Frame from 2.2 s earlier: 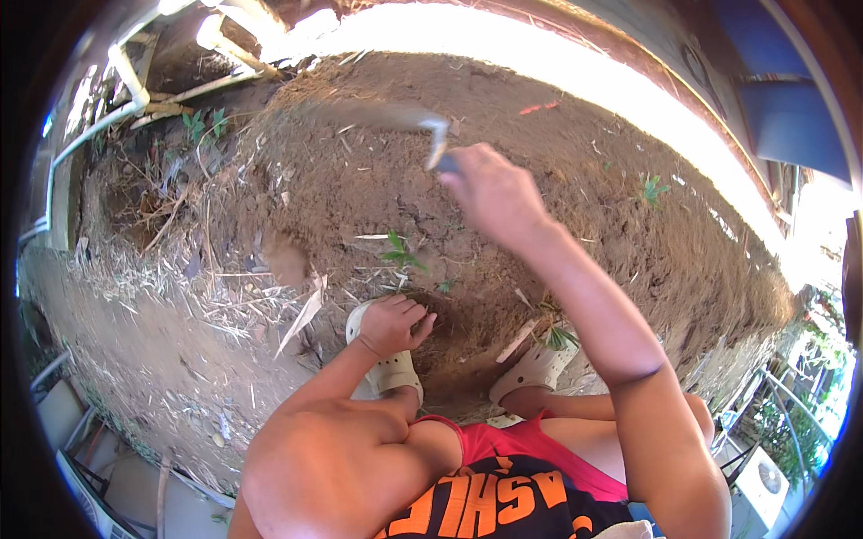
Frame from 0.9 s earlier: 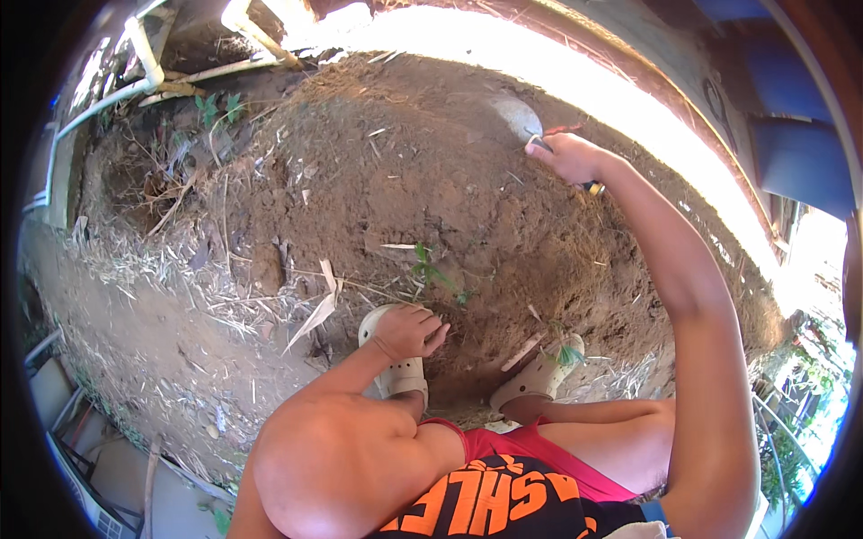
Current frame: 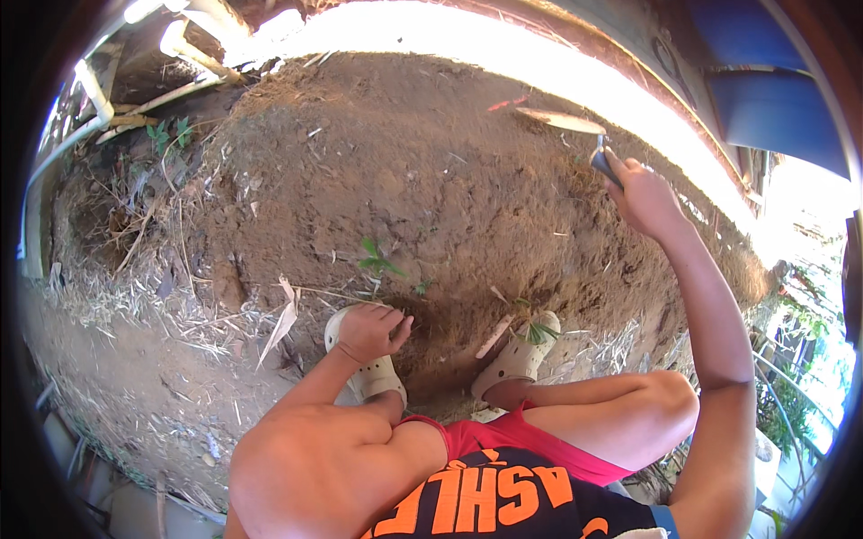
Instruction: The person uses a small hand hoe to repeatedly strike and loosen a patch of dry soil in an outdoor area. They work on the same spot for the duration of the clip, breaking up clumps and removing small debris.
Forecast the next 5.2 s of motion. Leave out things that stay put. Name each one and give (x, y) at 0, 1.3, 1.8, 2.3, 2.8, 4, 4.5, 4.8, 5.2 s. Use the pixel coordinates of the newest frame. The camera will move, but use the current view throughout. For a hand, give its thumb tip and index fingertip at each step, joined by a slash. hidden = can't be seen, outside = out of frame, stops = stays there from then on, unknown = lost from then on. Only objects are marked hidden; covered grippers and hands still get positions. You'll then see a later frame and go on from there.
metal trowel with grey and yellow handle: (580, 125) (562, 110) (573, 103) (541, 101) (523, 102) (544, 140) (586, 127) (569, 128) (558, 137)
right hand: (613, 183)/(610, 153) (577, 157)/(579, 146) (585, 137)/(594, 127) (565, 107)/(568, 110) (560, 146)/(559, 144) (566, 181)/(579, 178) (604, 150)/(619, 158) (582, 141)/(601, 154) (568, 159)/(594, 170)

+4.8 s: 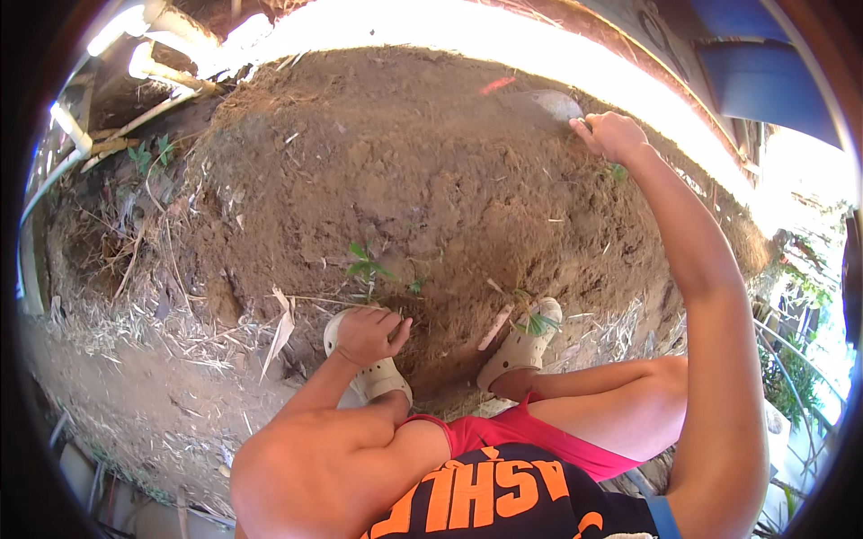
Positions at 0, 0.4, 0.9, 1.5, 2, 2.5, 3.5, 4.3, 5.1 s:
metal trowel with grey and yellow handle: (560, 106) (549, 117) (530, 129) (574, 94) (564, 115) (563, 189) (472, 90) (570, 103) (561, 118)
left hand: (407, 320)/(392, 328) (411, 326)/(395, 333) (389, 336)/(380, 333) (462, 353)/(445, 325) (462, 398)/(429, 364) (463, 441)/(424, 397) (476, 431)/(433, 385) (476, 449)/(427, 398) (440, 431)/(394, 380)
right hand: (574, 119)/(595, 131) (561, 139)/(589, 149) (571, 191)/(582, 190) (597, 116)/(597, 102) (589, 137)/(588, 142) (608, 209)/(608, 197) (482, 116)/(495, 129) (596, 139)/(598, 144) (586, 149)/(590, 148)

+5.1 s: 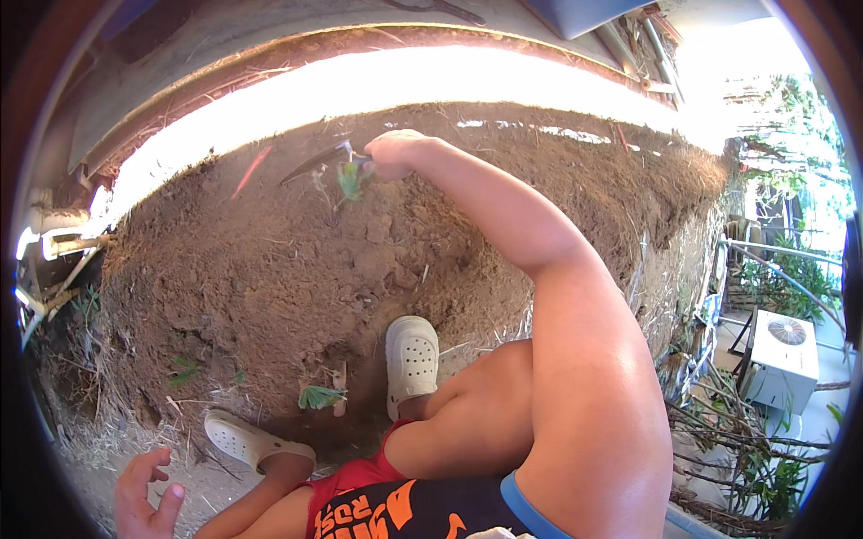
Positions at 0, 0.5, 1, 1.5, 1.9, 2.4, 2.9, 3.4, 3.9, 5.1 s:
metal trowel with grey and yellow handle: (328, 158) (359, 136) (324, 151) (320, 150) (344, 151) (304, 140) (301, 172) (306, 143) (269, 204) (261, 200)
left hand: (180, 490)/(162, 457) (190, 495)/(166, 454) (188, 493)/(165, 456) (185, 484)/(164, 445) (186, 493)/(164, 453) (184, 489)/(162, 452) (176, 482)/(149, 444) (183, 451)/(189, 433) (267, 415)/(267, 408) (266, 409)/(264, 403)
right hand: (367, 174)/(381, 168) (383, 155)/(395, 142) (342, 151)/(370, 162) (334, 164)/(359, 159) (379, 161)/(387, 147) (320, 144)/(341, 136) (338, 189)/(350, 169) (350, 183)/(363, 163) (307, 243)/(312, 215) (277, 237)/(303, 224)

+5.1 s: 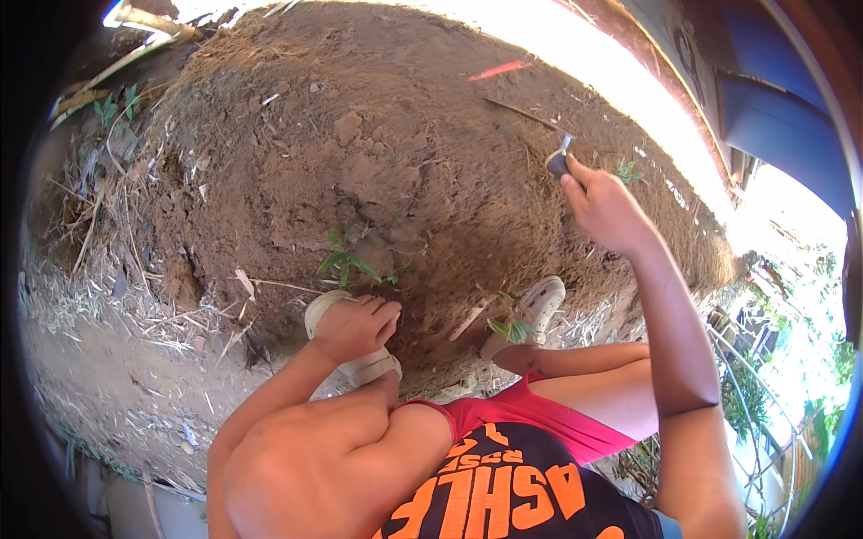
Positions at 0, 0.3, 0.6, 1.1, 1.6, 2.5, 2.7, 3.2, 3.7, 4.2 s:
metal trowel with grey and yellow handle: (546, 125) (543, 101) (523, 129) (579, 140) (556, 127) (541, 135) (554, 127) (549, 129) (560, 135) (528, 132)
right hand: (566, 179)/(567, 174) (569, 143)/(572, 139) (518, 183)/(533, 164) (578, 188)/(575, 174) (577, 170)/(579, 169) (542, 176)/(535, 175) (573, 177)/(567, 178) (560, 176)/(561, 170) (571, 180)/(561, 176) (535, 170)/(542, 173)

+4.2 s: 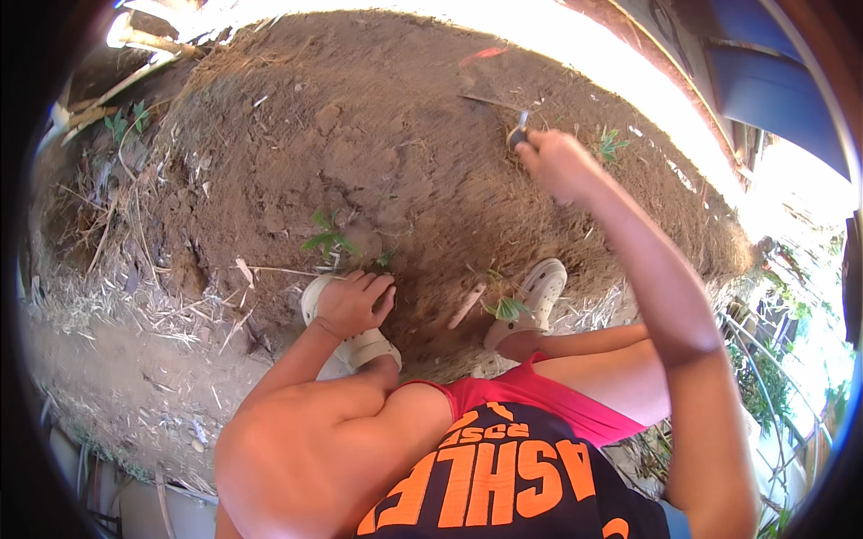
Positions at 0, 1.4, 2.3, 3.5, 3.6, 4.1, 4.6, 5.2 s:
metal trowel with grey and yellow handle: (510, 110) (556, 80) (525, 84) (414, 42) (410, 41) (367, 26) (252, 26) (373, 38)
left hand: (390, 292)/(389, 283) (294, 371)/(288, 360) (339, 335)/(336, 315) (394, 280)/(380, 285) (392, 284)/(378, 289) (399, 282)/(379, 290) (393, 278)/(378, 284) (395, 288)/(376, 296)
right hand: (519, 147)/(530, 151) (564, 104)/(577, 104) (535, 108)/(551, 103) (462, 63)/(462, 46) (458, 56)/(461, 45) (398, 31)/(395, 22) (275, 39)/(286, 34) (408, 45)/(405, 34)

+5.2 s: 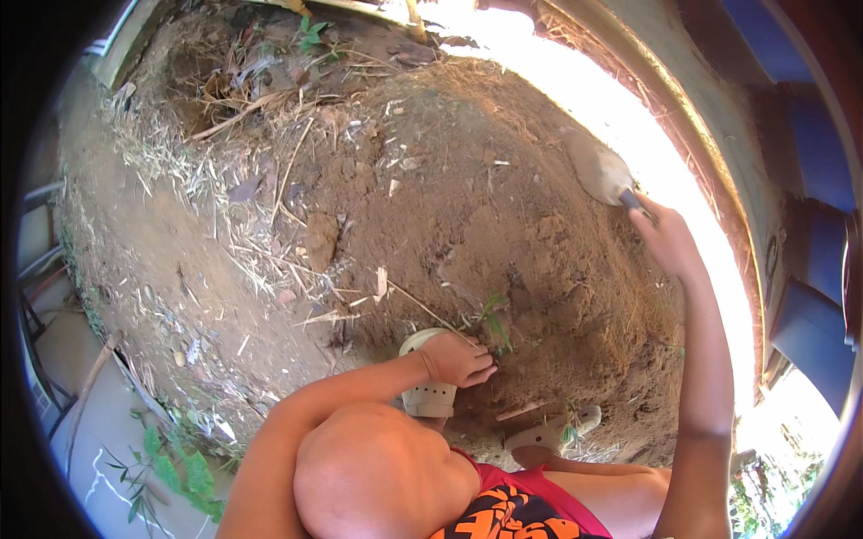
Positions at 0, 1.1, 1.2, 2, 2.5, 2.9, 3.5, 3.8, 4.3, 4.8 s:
metal trowel with grey and yellow handle: (608, 177) (545, 87) (537, 89) (520, 106) (616, 171) (563, 133) (551, 143) (659, 230) (575, 150) (567, 113)
right hand: (631, 208)/(627, 190) (553, 102)/(556, 98) (546, 107)/(550, 102) (547, 179)/(546, 144) (622, 205)/(615, 195) (581, 150)/(573, 152) (575, 201)/(571, 181) (672, 278)/(672, 264) (591, 179)/(583, 175) (563, 128)/(566, 144)

